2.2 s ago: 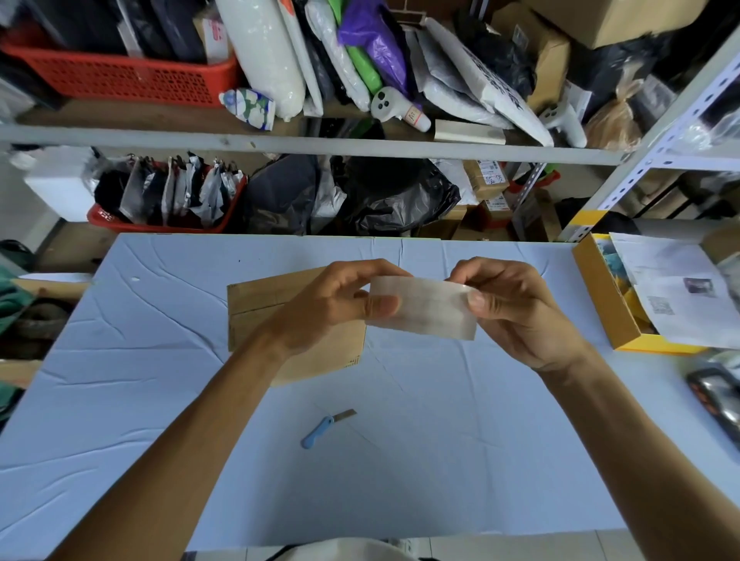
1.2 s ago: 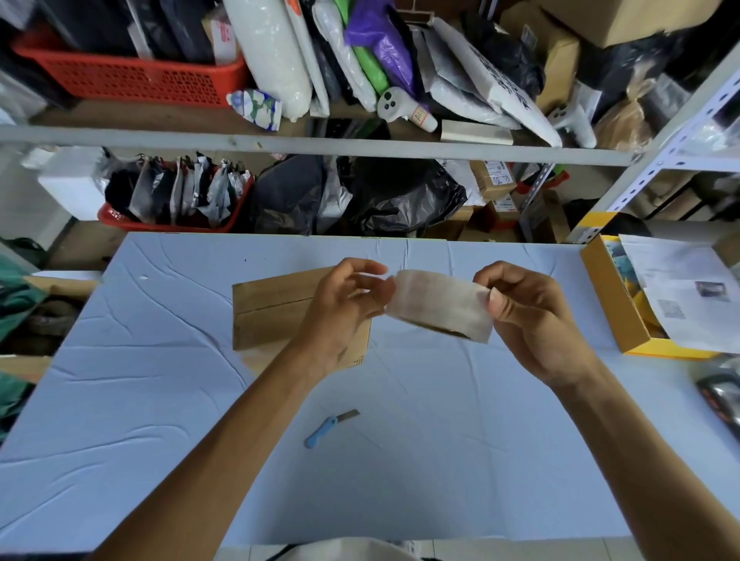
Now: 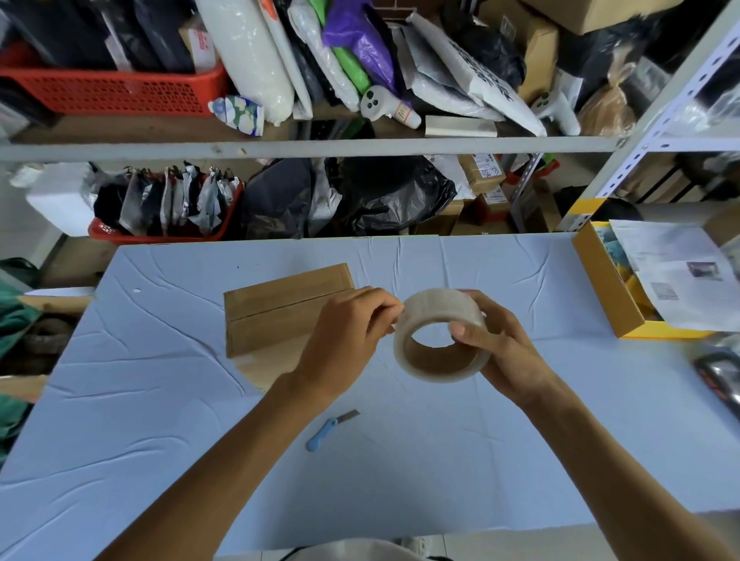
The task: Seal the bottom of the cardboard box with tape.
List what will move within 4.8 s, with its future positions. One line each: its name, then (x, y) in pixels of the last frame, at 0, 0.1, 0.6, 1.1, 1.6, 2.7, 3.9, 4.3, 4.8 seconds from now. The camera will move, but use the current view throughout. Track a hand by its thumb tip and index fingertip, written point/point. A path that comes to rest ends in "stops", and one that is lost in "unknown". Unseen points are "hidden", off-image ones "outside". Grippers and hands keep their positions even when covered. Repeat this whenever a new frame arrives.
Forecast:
left hand: (397, 304)/(398, 313) (400, 302)/(404, 310) (418, 310)/(420, 305) (420, 308)/(417, 299) (391, 309)/(398, 314) (399, 295)/(397, 302) (392, 296)/(397, 305) (398, 292)/(401, 293) (385, 281)/(389, 293)
right hand: (455, 320)/(441, 307) (455, 322)/(453, 322) (466, 317)/(456, 317) (479, 294)/(448, 314) (470, 295)/(447, 323) (466, 296)/(455, 311) (456, 295)/(449, 310) (456, 295)/(451, 312) (456, 286)/(427, 296)

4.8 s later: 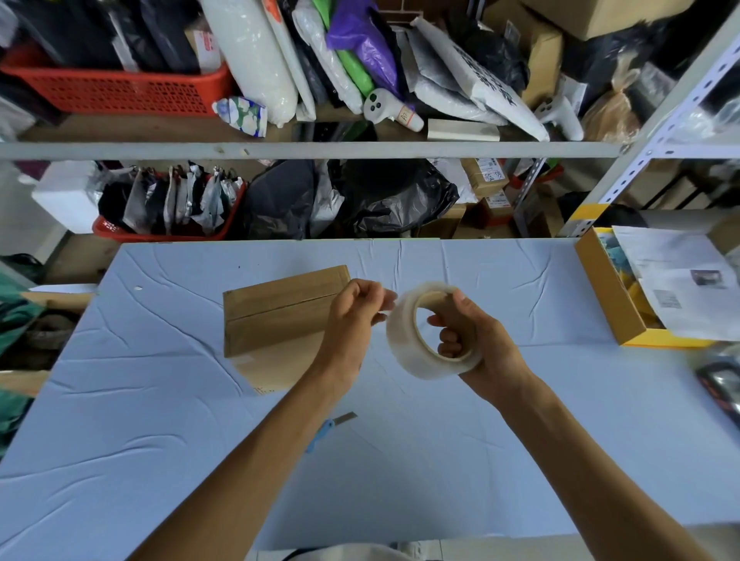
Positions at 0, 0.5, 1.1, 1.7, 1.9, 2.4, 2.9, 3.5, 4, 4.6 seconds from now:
roll of clear packing tape: (435, 331) (433, 335) (408, 326) (406, 355) (415, 390) (380, 374) (381, 368) (381, 371) (383, 370) (387, 368)
left hand: (384, 284)/(387, 296) (393, 309)/(391, 309) (355, 291)/(362, 292) (333, 241)/(327, 241) (343, 245)/(334, 246) (341, 246)/(333, 244) (343, 243)/(336, 244) (350, 255)/(348, 259) (353, 271)/(348, 274) (361, 260)/(358, 256)
right hand: (454, 290)/(426, 300) (461, 310)/(433, 293) (419, 336)/(434, 344) (390, 320)/(420, 344) (391, 341)/(415, 371) (368, 329)/(391, 355) (369, 326)/(388, 352) (369, 333)/(393, 359) (370, 328)/(389, 352) (370, 329)/(391, 353)

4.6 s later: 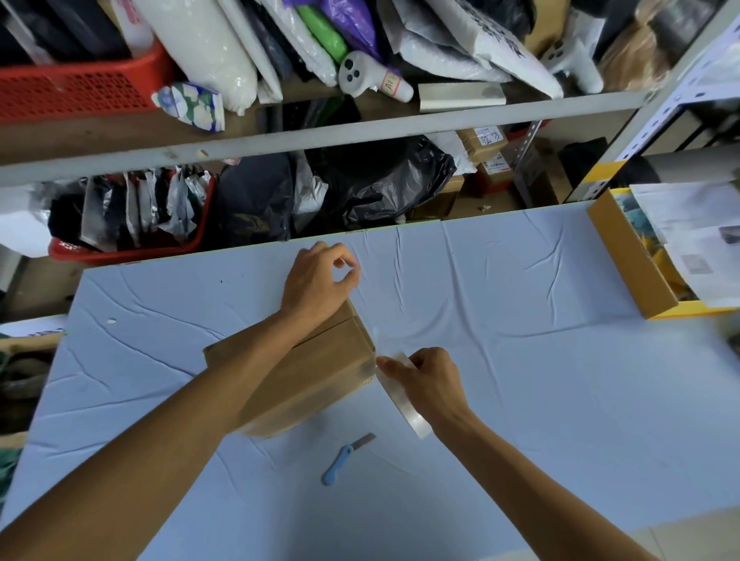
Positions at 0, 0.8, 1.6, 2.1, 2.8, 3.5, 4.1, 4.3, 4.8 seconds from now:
roll of clear packing tape: (406, 396) (433, 419) (436, 443) (430, 454) (431, 456) (438, 452) (432, 450) (434, 448) (454, 459)
small brown cardboard box: (294, 368) (282, 361) (280, 353) (284, 358) stops
small blue-handled knife: (345, 457) (345, 457) (345, 457) (354, 450) (339, 383) (365, 371) (375, 373) (378, 370) (361, 372)
left hand: (360, 273)/(357, 268) (356, 348)/(362, 326) (346, 348)/(376, 323) (360, 445)/(343, 433) (346, 379)/(342, 391) (369, 360)/(361, 374) (365, 367)/(359, 358) (364, 365)/(361, 349) (359, 367)/(354, 362)
right hand: (382, 354)/(408, 376) (387, 372)/(420, 378) (393, 394)/(402, 398) (387, 401)/(400, 405) (386, 400)/(396, 405) (390, 390)/(400, 400) (385, 390)/(391, 398) (387, 388)/(392, 395) (406, 415)/(412, 420)

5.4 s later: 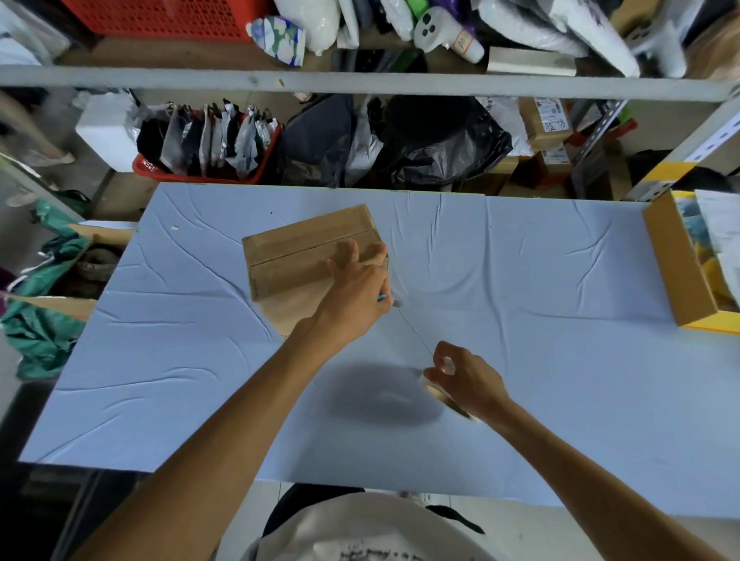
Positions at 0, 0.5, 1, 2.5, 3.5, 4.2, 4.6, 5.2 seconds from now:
roll of clear packing tape: (451, 394) (438, 364) (433, 380) stops
small brown cardboard box: (313, 267) (313, 267) (313, 267) (312, 266) (310, 267) (309, 268) (309, 266) (327, 257)
small blue-handled knife: (384, 300) (374, 308) (355, 359) (343, 374) stops
left hand: (387, 296)/(380, 304) (386, 305)/(377, 308) (356, 368)/(352, 361) (384, 285)/(380, 253) (374, 285)/(361, 226) (374, 285)/(357, 224) (363, 283)/(340, 215) (295, 264)/(263, 246)
right hand: (424, 369)/(436, 371) (421, 369)/(425, 342) (413, 405)/(401, 355) (369, 282)/(387, 271) (385, 288)/(374, 288) (363, 260)/(371, 283) (371, 261)/(373, 271) (380, 267)/(400, 217)

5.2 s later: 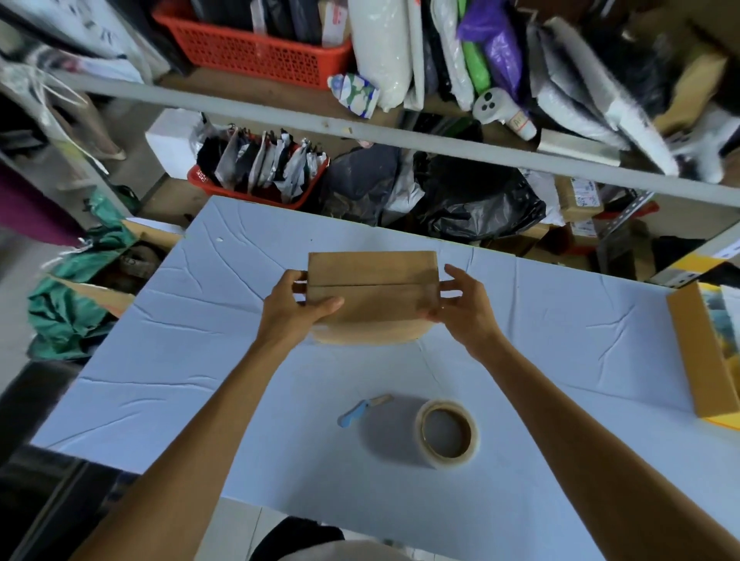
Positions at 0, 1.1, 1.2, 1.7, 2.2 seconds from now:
small brown cardboard box: (372, 296) (424, 274) (426, 277) (411, 301) (405, 308)
left hand: (342, 298)/(312, 276) (380, 272)/(360, 269) (386, 281)/(362, 253) (368, 320)/(354, 299) (353, 342)/(341, 296)
right hand: (420, 313)/(442, 269) (474, 301)/(491, 271) (472, 299)/(491, 288) (443, 345)/(470, 328) (436, 356)/(461, 326)

